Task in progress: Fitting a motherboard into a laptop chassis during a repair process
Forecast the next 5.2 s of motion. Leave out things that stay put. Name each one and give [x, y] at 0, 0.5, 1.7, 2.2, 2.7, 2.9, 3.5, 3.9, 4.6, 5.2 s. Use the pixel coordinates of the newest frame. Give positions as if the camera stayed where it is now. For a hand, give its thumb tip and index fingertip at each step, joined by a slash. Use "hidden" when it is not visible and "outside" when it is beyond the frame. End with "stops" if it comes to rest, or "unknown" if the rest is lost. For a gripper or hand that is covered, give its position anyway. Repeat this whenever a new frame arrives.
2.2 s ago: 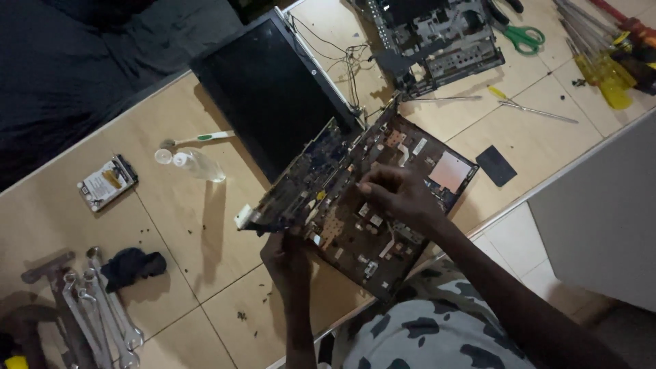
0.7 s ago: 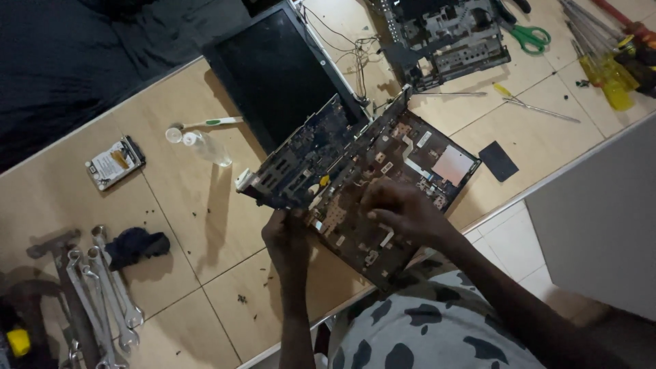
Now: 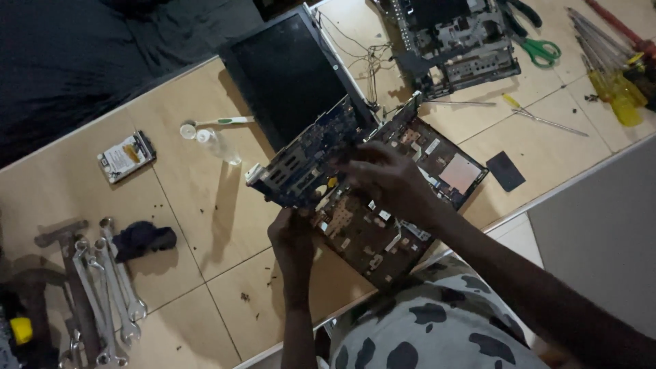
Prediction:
blue laptop motherboard: [316, 160] [311, 159] [310, 151] [311, 151] [308, 148] stops
left hand: [291, 211]/[298, 219] [297, 207]/[307, 215] [307, 200]/[314, 206] [314, 207]/[310, 211] [310, 199]/[312, 216] [309, 224]/[304, 208] [301, 199]/[306, 204] [307, 214]/[307, 203] [307, 199]/[314, 191] [309, 221]/[307, 209]
right hand: [348, 179]/[337, 168] [348, 182]/[342, 170] [372, 172]/[358, 159] [473, 111]/[472, 87] [460, 133]/[457, 117] [449, 126]/[443, 108] [427, 109]/[416, 87] [419, 97]/[413, 78] [420, 89]/[406, 79] [410, 96]/[403, 88]

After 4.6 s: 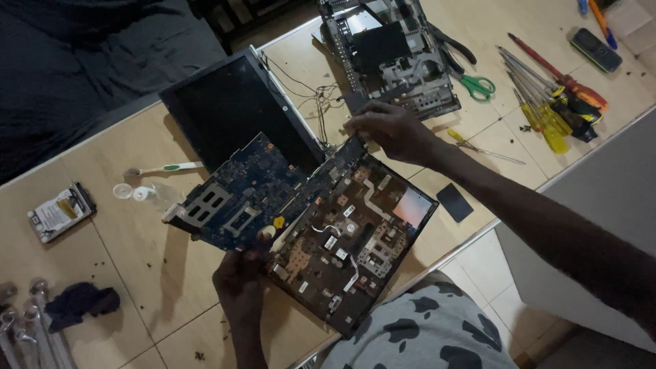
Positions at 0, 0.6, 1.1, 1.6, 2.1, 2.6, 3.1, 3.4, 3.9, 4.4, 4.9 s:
left hand: [255, 253]/[262, 244] [261, 271]/[257, 261] [259, 256]/[261, 246] [251, 256]/[254, 261] [251, 254]/[257, 255] [251, 252]/[257, 259] [247, 261]/[257, 269] [265, 259]/[266, 260] [260, 254]/[263, 266] [263, 253]/[264, 259] [254, 249]/[262, 262]
right hand: [362, 136]/[347, 127] [353, 142]/[345, 136] [353, 144]/[344, 138] [353, 141]/[345, 141] [356, 142]/[343, 143] [366, 147]/[351, 132] [356, 133]/[346, 119] [359, 130]/[350, 118] [369, 146]/[356, 123] [370, 150]/[355, 124] [364, 143]/[353, 123]

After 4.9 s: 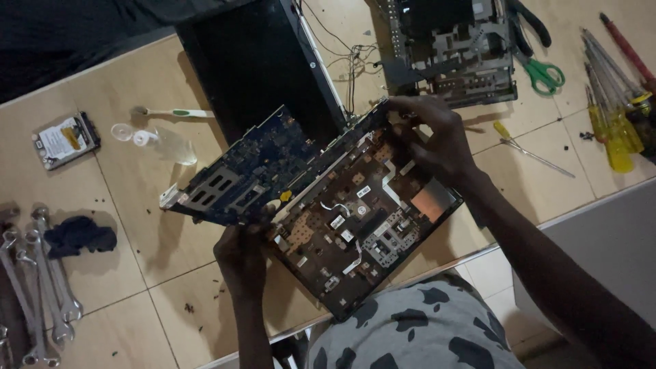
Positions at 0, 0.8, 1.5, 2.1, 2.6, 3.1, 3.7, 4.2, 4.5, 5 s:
blue laptop motherboard: [260, 169] [261, 169] [259, 171] [260, 171] [259, 171] [259, 170] [260, 174] [272, 171] stops
brown laptop palmrest chassis with ribbon cables: [359, 220] [359, 220] [359, 220] [359, 220] [359, 220] [359, 220] [359, 220] [361, 224] [357, 237] [364, 241]
left hand: [253, 220]/[259, 235] [251, 225]/[253, 233] [254, 220]/[260, 230] [249, 221]/[253, 233] [248, 221]/[250, 233] [254, 217]/[260, 230] [241, 235]/[250, 242] [266, 229]/[258, 243] [265, 226]/[262, 225] [251, 224]/[256, 225]
right hand: [394, 125]/[386, 99] [395, 122]/[386, 96] [393, 123]/[385, 96] [393, 123]/[385, 97] [391, 124]/[383, 98] [391, 122]/[381, 98] [431, 144]/[427, 129] [424, 162]/[421, 153] [425, 171]/[425, 168] [432, 174]/[429, 168]

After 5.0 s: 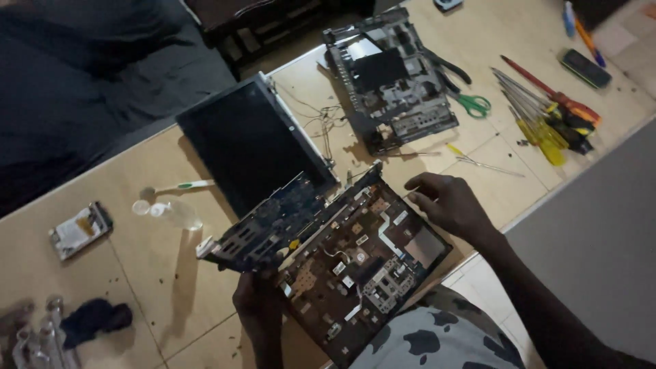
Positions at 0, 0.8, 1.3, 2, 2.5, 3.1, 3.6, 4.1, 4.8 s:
blue laptop motherboard: [279, 221] [280, 231] [286, 234] [289, 232] [287, 230] [291, 229] [281, 238] [283, 236] [279, 233]
left hand: [263, 274]/[267, 274] [266, 274]/[268, 270] [270, 282]/[270, 281] [273, 284]/[274, 281] [273, 279]/[274, 271] [271, 288]/[273, 281] [268, 285]/[269, 288] [270, 289]/[269, 293] [267, 282]/[267, 284]
right hand: [409, 196]/[406, 192] [396, 166]/[391, 152] [379, 185]/[368, 168] [375, 188]/[367, 168] [373, 190]/[366, 168] [382, 186]/[369, 153] [409, 200]/[404, 194] [387, 221]/[387, 218] [411, 181]/[408, 167]

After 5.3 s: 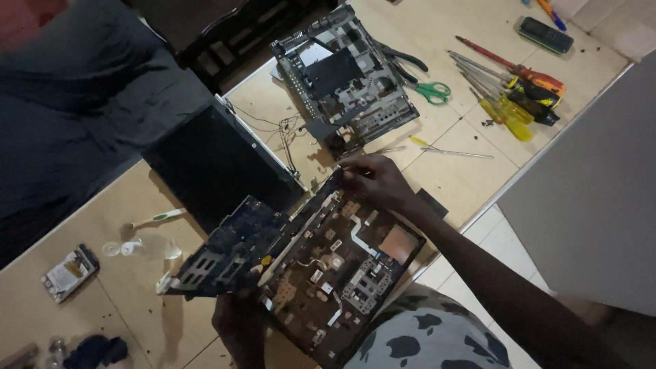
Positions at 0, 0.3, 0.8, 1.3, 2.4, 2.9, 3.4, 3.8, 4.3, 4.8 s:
blue laptop motherboard: [239, 246] [234, 239] [253, 262] [306, 280] [334, 274] [332, 278] [334, 269] [331, 263] [326, 265] [319, 269]
left hand: [252, 289]/[252, 275] [255, 283]/[246, 282] [250, 301]/[254, 290] [262, 318]/[273, 285] [363, 228]/[344, 220] [353, 228]/[336, 215] [353, 231]/[338, 203] [355, 231]/[337, 209] [354, 236]/[335, 213] [350, 235]/[330, 210]
right hand: [344, 173]/[336, 166] [343, 169]/[335, 163] [349, 174]/[341, 172] [363, 185]/[350, 181] [372, 192]/[360, 183] [366, 189]/[359, 182] [368, 195]/[363, 188] [370, 194]/[363, 186] [371, 201]/[366, 189] [348, 185]/[337, 178]

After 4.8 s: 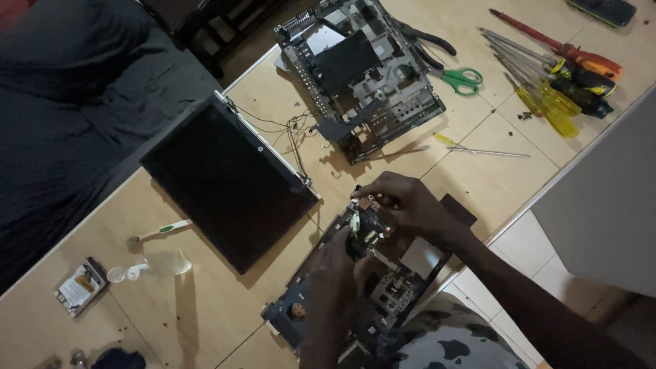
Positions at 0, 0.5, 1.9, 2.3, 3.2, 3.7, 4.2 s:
blue laptop motherboard: [338, 299] [312, 305] [265, 291] [263, 290] [261, 281] stops
left hand: [371, 258]/[347, 228] [346, 240]/[331, 222] [254, 333]/[254, 325] [260, 336]/[260, 335] [253, 328]/[257, 327] [255, 332]/[256, 322] [257, 327]/[260, 323]
right hand: [369, 206]/[356, 197] [366, 202]/[347, 198] [350, 195]/[337, 194] [350, 198]/[336, 195] [370, 188]/[345, 180] [362, 220]/[354, 212] [351, 204]/[351, 204]

